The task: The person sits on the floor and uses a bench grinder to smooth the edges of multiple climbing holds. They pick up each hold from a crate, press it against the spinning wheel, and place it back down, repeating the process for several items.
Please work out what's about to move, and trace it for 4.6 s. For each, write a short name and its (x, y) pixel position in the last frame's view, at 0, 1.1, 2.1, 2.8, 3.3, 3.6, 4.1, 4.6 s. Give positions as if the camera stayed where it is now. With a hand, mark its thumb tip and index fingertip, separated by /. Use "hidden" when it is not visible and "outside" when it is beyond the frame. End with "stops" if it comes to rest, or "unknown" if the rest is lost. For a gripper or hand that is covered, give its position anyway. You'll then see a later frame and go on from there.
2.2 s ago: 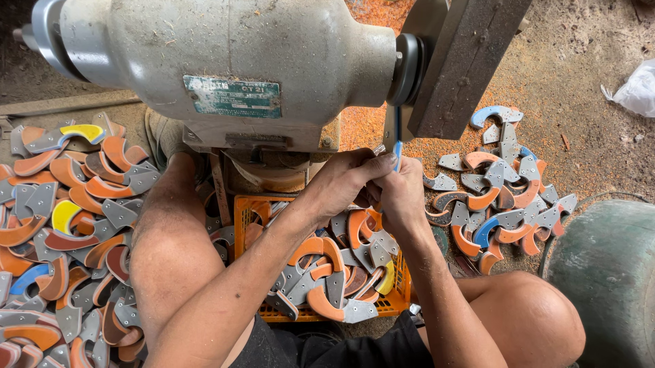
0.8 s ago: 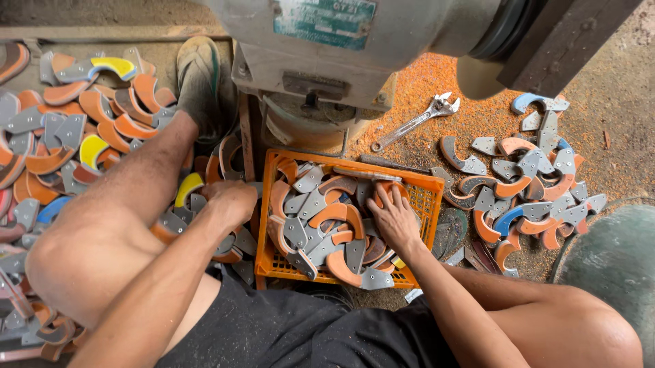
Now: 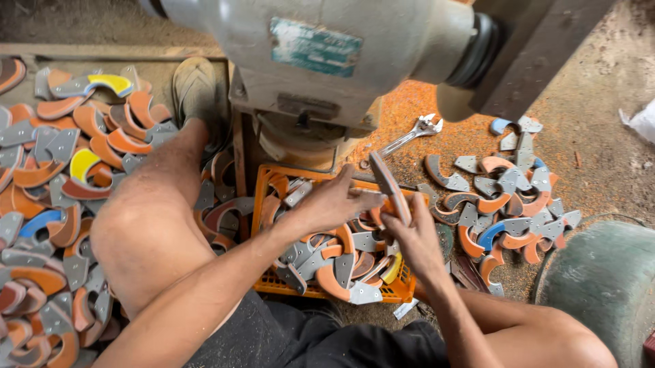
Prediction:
orange curved hold with gray plate: (390, 190) (438, 168) (439, 164) (439, 163) (441, 158) (442, 155) (445, 151) (446, 145)
left hand: (380, 197)/(362, 173) (432, 182)/(433, 202) (432, 180)/(434, 199) (431, 177)/(428, 205) (432, 171)/(430, 202) (434, 168)/(433, 199) (435, 163)/(431, 198) (435, 160)/(433, 191)
right hand: (386, 219)/(393, 212) (412, 189)/(409, 216) (412, 187)/(410, 214) (413, 186)/(415, 213) (415, 182)/(415, 207) (416, 179)/(417, 203) (418, 174)/(420, 199) (419, 169)/(422, 196)

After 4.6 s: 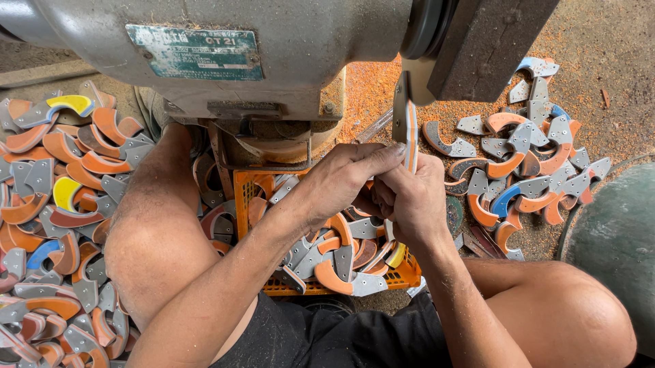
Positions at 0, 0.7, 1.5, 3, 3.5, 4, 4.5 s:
orange curved hold with gray plate: (407, 125) (407, 117) (407, 111) (398, 171) (399, 166) (398, 161) (398, 159)
left hand: (393, 147)/(400, 182) (390, 137)/(393, 176) (393, 124)/(393, 169) (389, 178)/(397, 164) (388, 173)/(396, 168) (387, 165)/(390, 162) (386, 163)/(391, 162)
right hand: (382, 158)/(388, 188) (381, 148)/(386, 173) (382, 139)/(385, 164) (409, 154)/(382, 175) (410, 149)/(385, 180) (408, 146)/(385, 183) (407, 144)/(387, 187)

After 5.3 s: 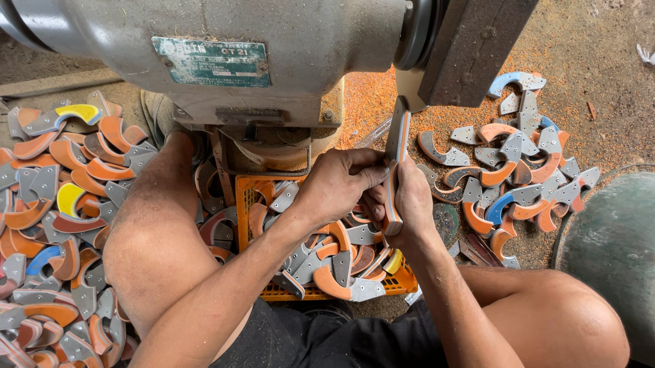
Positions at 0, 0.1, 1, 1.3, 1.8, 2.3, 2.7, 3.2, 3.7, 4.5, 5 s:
orange curved hold with gray plate: (395, 164) (395, 164) (398, 155) (398, 153) (399, 148) (401, 145) (402, 142) (403, 139) (404, 138) stops
left hand: (385, 168)/(390, 169) (386, 168)/(390, 167) (387, 162)/(395, 162) (388, 160)/(393, 158) (388, 157)/(391, 156) (389, 153)/(392, 154) (391, 151)/(396, 152) (392, 146)/(398, 148) (393, 144)/(400, 145) (392, 140)/(399, 141) (394, 137)/(401, 140)
right hand: (404, 150)/(387, 185) (402, 150)/(388, 186) (401, 147)/(392, 181) (403, 142)/(392, 178) (405, 140)/(388, 164) (403, 138)/(392, 165) (407, 133)/(390, 159) (411, 127)/(391, 154) (412, 127)/(394, 150) (414, 119)/(397, 149) (416, 116)/(399, 145)

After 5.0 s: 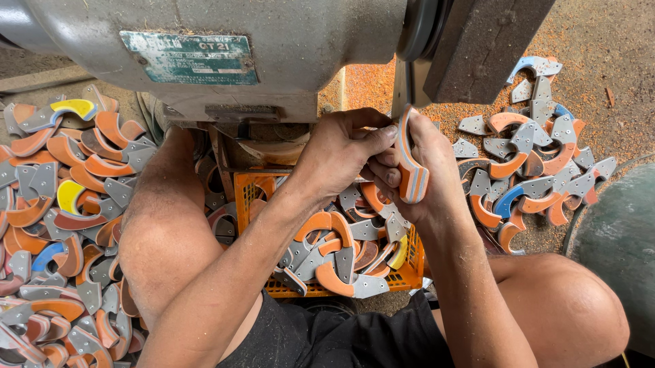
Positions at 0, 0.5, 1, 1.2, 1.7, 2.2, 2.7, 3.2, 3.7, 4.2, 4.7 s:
orange curved hold with gray plate: (406, 129) (409, 127) (411, 126) (411, 126) (414, 124) (396, 133) (394, 162) (402, 146) (403, 132) (407, 103) (406, 101)
left hand: (392, 130)/(399, 133) (394, 127)/(401, 133) (397, 124)/(403, 130) (397, 124)/(403, 129) (398, 119)/(405, 125) (384, 136)/(385, 145) (392, 195)/(393, 161) (400, 191)/(384, 196) (400, 171)/(381, 184) (403, 129)/(392, 158) (401, 123)/(390, 157)
right hand: (414, 107)/(396, 139) (410, 108)/(400, 134) (410, 101)/(401, 130) (412, 96)/(400, 126) (414, 95)/(403, 127) (395, 112)/(374, 134) (365, 193)/(366, 210) (376, 180)/(372, 202) (381, 167)/(372, 188) (385, 130)/(384, 155) (383, 129)/(382, 150)

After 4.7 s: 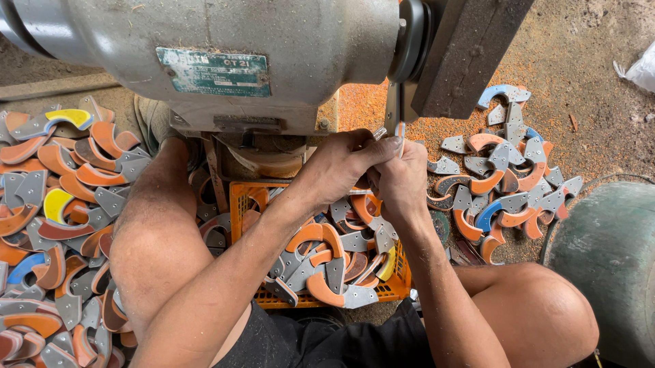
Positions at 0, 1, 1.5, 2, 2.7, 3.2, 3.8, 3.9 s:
orange curved hold with gray plate: (396, 121) (297, 215) hidden hidden hidden hidden hidden hidden
orange curved hold with gray plate: (336, 262) (336, 262) (329, 268) (348, 209) (394, 170) stops
left hand: (393, 140)/(382, 170) (309, 222)/(312, 207) (199, 223)/(198, 222) (345, 189)/(339, 183) (382, 190)/(395, 207) stops
right hand: (375, 146)/(375, 164) (318, 258)/(320, 229) (341, 257)/(327, 250) (329, 237)/(335, 243) (371, 196)/(372, 221) stops

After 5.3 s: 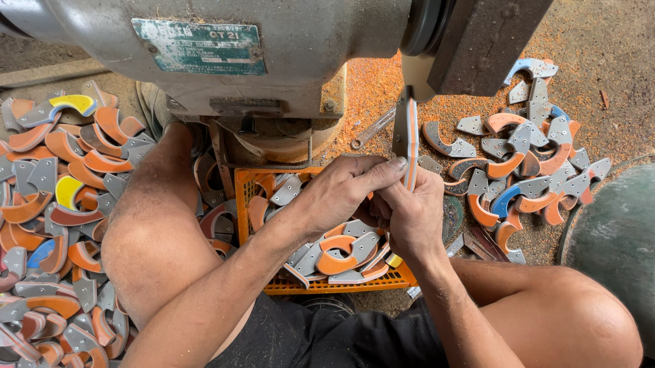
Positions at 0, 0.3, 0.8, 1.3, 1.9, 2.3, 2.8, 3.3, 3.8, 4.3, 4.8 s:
orange curved hold with gray plate: (408, 141) (407, 139) (409, 133) (410, 130) (410, 119) (411, 116) (409, 112) (384, 173) (401, 177) (401, 170) (400, 166)
left hand: (394, 161)/(399, 194) (395, 158)/(395, 196) (395, 154)/(400, 190) (398, 148)/(396, 189) (398, 138)/(398, 180) (398, 132)/(398, 174) (397, 131)/(397, 173) (375, 143)/(374, 135) (391, 182)/(398, 165) (392, 171)/(399, 166) (390, 167)/(398, 162)
right hand: (384, 168)/(385, 198) (384, 167)/(386, 194) (384, 164)/(387, 192) (384, 162)/(387, 187) (386, 149)/(387, 175) (387, 147)/(391, 171) (385, 146)/(388, 173) (392, 181)/(388, 175) (411, 158)/(384, 181) (415, 151)/(387, 189) (414, 147)/(389, 192)

